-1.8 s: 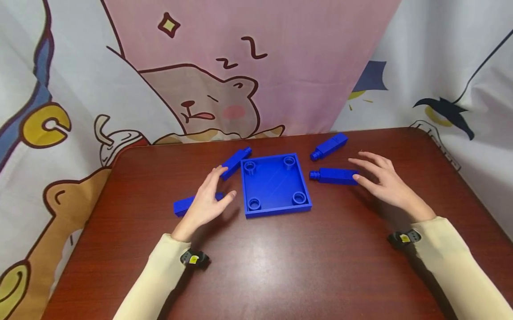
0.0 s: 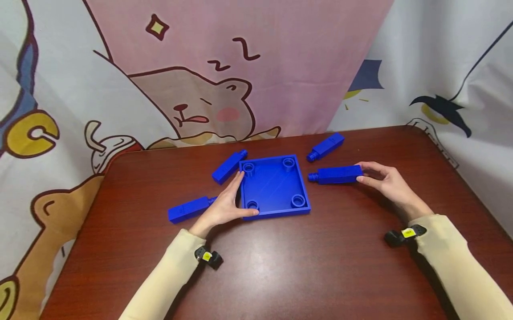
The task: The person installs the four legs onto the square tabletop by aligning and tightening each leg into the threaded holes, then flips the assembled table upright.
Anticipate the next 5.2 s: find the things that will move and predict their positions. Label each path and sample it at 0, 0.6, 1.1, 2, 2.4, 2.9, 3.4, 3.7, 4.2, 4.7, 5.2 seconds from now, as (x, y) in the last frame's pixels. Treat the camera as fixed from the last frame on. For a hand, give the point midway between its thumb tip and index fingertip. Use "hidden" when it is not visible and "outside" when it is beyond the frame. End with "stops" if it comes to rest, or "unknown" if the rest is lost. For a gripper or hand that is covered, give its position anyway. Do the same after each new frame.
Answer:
blue plastic table leg: (337, 175) (340, 161) (337, 157) (311, 146) (302, 147) (295, 149) stops
right hand: (363, 171) (368, 155) (363, 150) (330, 135) (315, 135) (303, 137) (297, 136) (299, 136) (304, 131) (302, 135) (301, 139)

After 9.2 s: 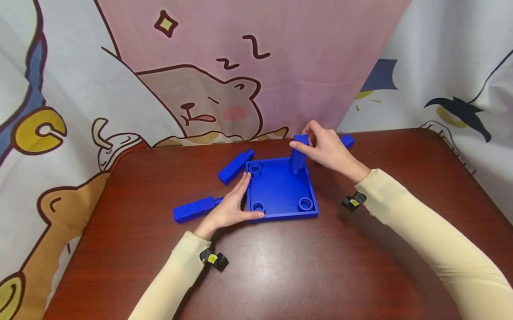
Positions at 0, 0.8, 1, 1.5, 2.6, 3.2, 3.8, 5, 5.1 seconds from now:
blue plastic table leg: (341, 145) (341, 145) (341, 145) (341, 145) (341, 145) (332, 149) (330, 148) (334, 153) (333, 156)
right hand: (303, 141) (303, 144) (304, 143) (306, 143) (346, 135) (349, 141) stops

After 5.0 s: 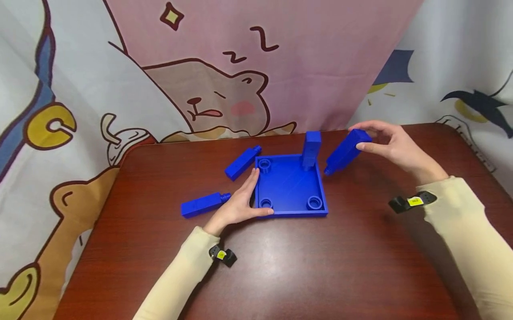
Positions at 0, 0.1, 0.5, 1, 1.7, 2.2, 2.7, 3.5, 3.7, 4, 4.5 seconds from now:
blue plastic table leg: (346, 151) (345, 154) (335, 160) (310, 162) (276, 159) (267, 152) (261, 153) stops
right hand: (361, 137) (358, 139) (344, 146) (321, 148) (283, 145) (272, 139) (265, 140) (262, 140) (262, 141) (263, 139) (266, 135)

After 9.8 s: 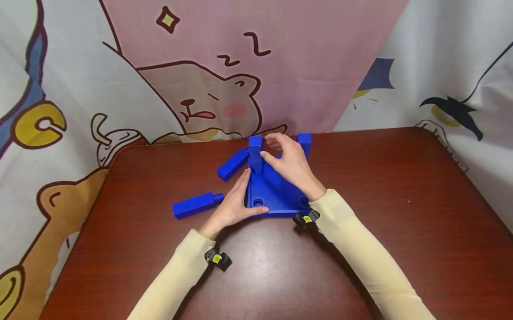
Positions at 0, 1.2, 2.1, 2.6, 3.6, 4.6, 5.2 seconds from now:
blue plastic table leg: (234, 164) (234, 163) (230, 161) (221, 157) (234, 179) (251, 191) (260, 192)
left hand: (263, 188) (235, 167) (227, 162) (216, 153) (235, 169) (259, 183) (271, 187)
right hand: (269, 146) (319, 177) stops

